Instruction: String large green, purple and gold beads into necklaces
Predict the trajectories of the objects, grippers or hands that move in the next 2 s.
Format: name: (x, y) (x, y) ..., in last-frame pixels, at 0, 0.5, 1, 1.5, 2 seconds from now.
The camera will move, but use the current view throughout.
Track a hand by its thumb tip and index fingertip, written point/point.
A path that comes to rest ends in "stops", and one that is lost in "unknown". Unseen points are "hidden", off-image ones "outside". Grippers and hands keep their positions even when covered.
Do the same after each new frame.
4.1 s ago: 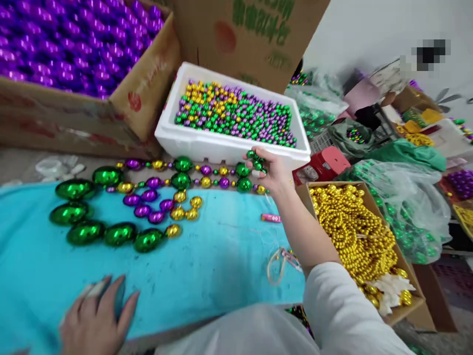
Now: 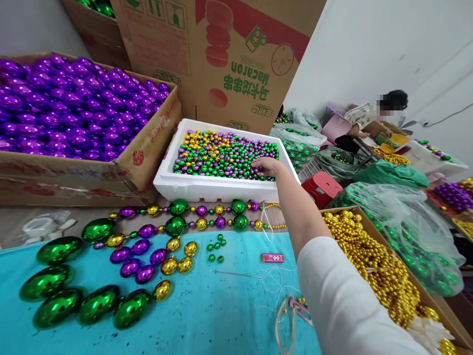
handful of small purple beads: hidden (259, 160) (252, 183) (234, 243) (236, 245)
right hand: (250, 166)/(253, 163) (259, 151)/(255, 155) (243, 178)/(241, 176) (232, 256)/(229, 237) (238, 251)/(232, 234)

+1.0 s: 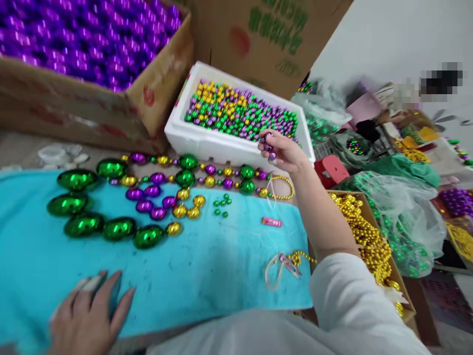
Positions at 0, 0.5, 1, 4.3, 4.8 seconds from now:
handful of small purple beads: (268, 147) (239, 205) (240, 207) (236, 210) (236, 210)
right hand: (260, 140)/(256, 140) (235, 215)/(233, 200) (241, 212)/(237, 197) (230, 120)/(229, 116) (223, 109)/(221, 110)

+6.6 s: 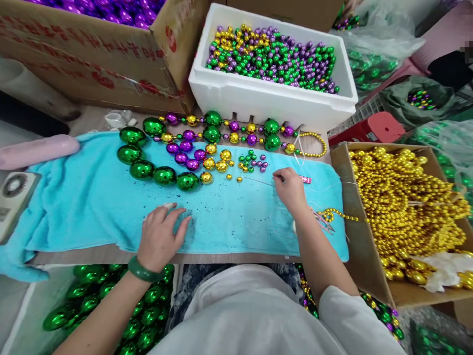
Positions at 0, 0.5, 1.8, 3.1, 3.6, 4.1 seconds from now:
long needle with thread: (261, 181) (267, 183) (273, 191) (279, 183) (271, 180) (267, 189)
small green bead: hidden hidden (239, 160) (284, 191) (278, 190) (276, 194)
medium purple bead: (200, 155) (200, 155) (200, 155) hidden (198, 148) (219, 147)
left hand: (187, 218)/(184, 211) (227, 192)/(226, 190) (238, 159)/(242, 153) (223, 159)/(225, 154) (205, 154)/(200, 149) (215, 142)/(220, 135)
right hand: (275, 177)/(270, 175) (286, 190)/(281, 189) (287, 203)/(282, 205) (288, 195)/(285, 197) (283, 195)/(280, 197) (281, 199)/(278, 202)

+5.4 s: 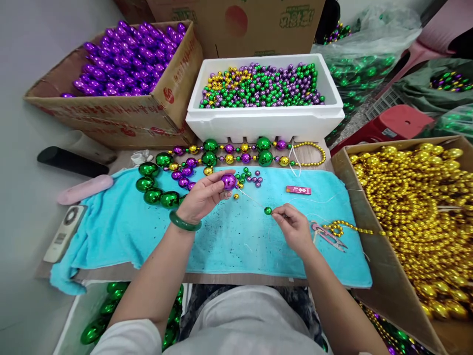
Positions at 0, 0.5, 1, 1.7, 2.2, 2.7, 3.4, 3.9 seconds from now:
long needle with thread: (258, 204) (258, 202) (257, 202) (262, 199) (255, 203) (256, 202) (264, 193) (252, 200)
medium purple bead: (228, 182) (229, 181) (231, 185) (262, 199) (256, 203) (256, 203) (264, 197) (251, 204)
small gold bead: hidden hidden hidden (236, 188) (224, 179) (222, 178) (260, 188) (247, 196)
left hand: (226, 183)/(233, 171) (231, 188)/(234, 170) (235, 196)/(237, 174) (239, 192)/(240, 187) (225, 181)/(226, 172) (224, 183)/(220, 168) (212, 188)/(212, 184) (194, 198)/(194, 186)
right hand: (274, 214)/(271, 217) (275, 212)/(273, 216) (273, 212)/(272, 216) (279, 212)/(277, 216) (274, 214)/(273, 218) (275, 215)/(273, 218) (279, 209)/(280, 211) (269, 214)/(270, 217)

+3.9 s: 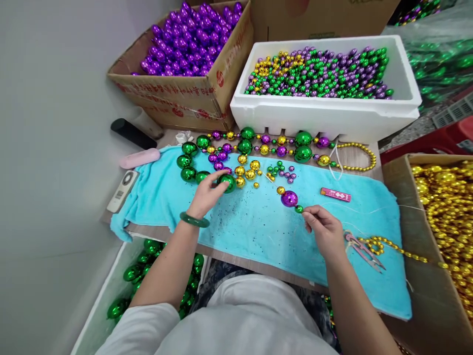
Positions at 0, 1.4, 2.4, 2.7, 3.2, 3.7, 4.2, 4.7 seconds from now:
long needle with thread: (286, 195) (269, 203) (268, 193) (260, 196) (271, 201) (291, 190) (281, 193) (281, 196)
small green bead: (299, 209) (287, 214) (298, 207) (302, 205) stops
medium purple bead: (289, 198) (274, 207) (287, 206) stops
small gold bead: (281, 190) (263, 200) hidden hidden hidden hidden hidden hidden
large green bead: (226, 182) (248, 189) (276, 201) (275, 209) (285, 222) stops
small purple bead: hidden hidden hidden hidden hidden (279, 164) (254, 162) (253, 164)
left hand: (229, 182)/(230, 171) (248, 196)/(246, 177) (251, 184)/(262, 185) (231, 183)/(241, 183) (283, 180)/(287, 180) (281, 164)/(285, 160) (254, 164)/(255, 156) (255, 171)/(250, 147)
right hand: (303, 213)/(303, 216) (293, 217)/(291, 221) (281, 203)/(272, 197) (277, 205)/(269, 204) (278, 214)/(272, 211) (302, 211)/(296, 207) (297, 214)/(293, 213) (296, 213)/(292, 213)

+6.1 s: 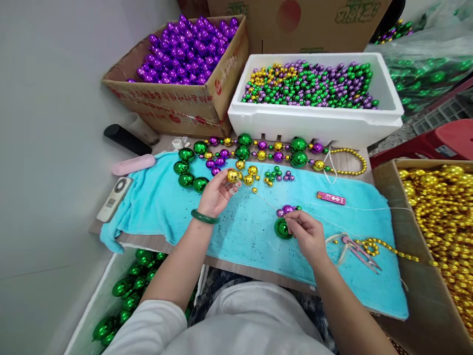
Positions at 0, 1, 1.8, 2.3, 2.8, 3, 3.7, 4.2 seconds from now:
long needle with thread: (271, 205) (272, 202) (273, 200) (270, 204) (269, 205) (270, 206) (288, 192) (276, 195)
small purple bead: (280, 212) (284, 212) (285, 210) (281, 212) (281, 213) (279, 212) (297, 208) (290, 208)
medium gold bead: (233, 176) (246, 181) (246, 180) (239, 185) (239, 189) (255, 199) (290, 195) (280, 198)
left hand: (228, 169)/(232, 171) (246, 185)/(243, 171) (249, 189)/(244, 171) (242, 190)/(242, 174) (244, 197)/(242, 178) (259, 211)/(260, 188) (270, 175)/(271, 179) (248, 165)/(252, 161)
right hand: (286, 219)/(284, 220) (289, 218)/(287, 220) (290, 214)/(289, 216) (286, 217)/(286, 218) (284, 218)/(283, 219) (281, 216)/(281, 217) (299, 212)/(298, 214) (293, 215)/(292, 217)

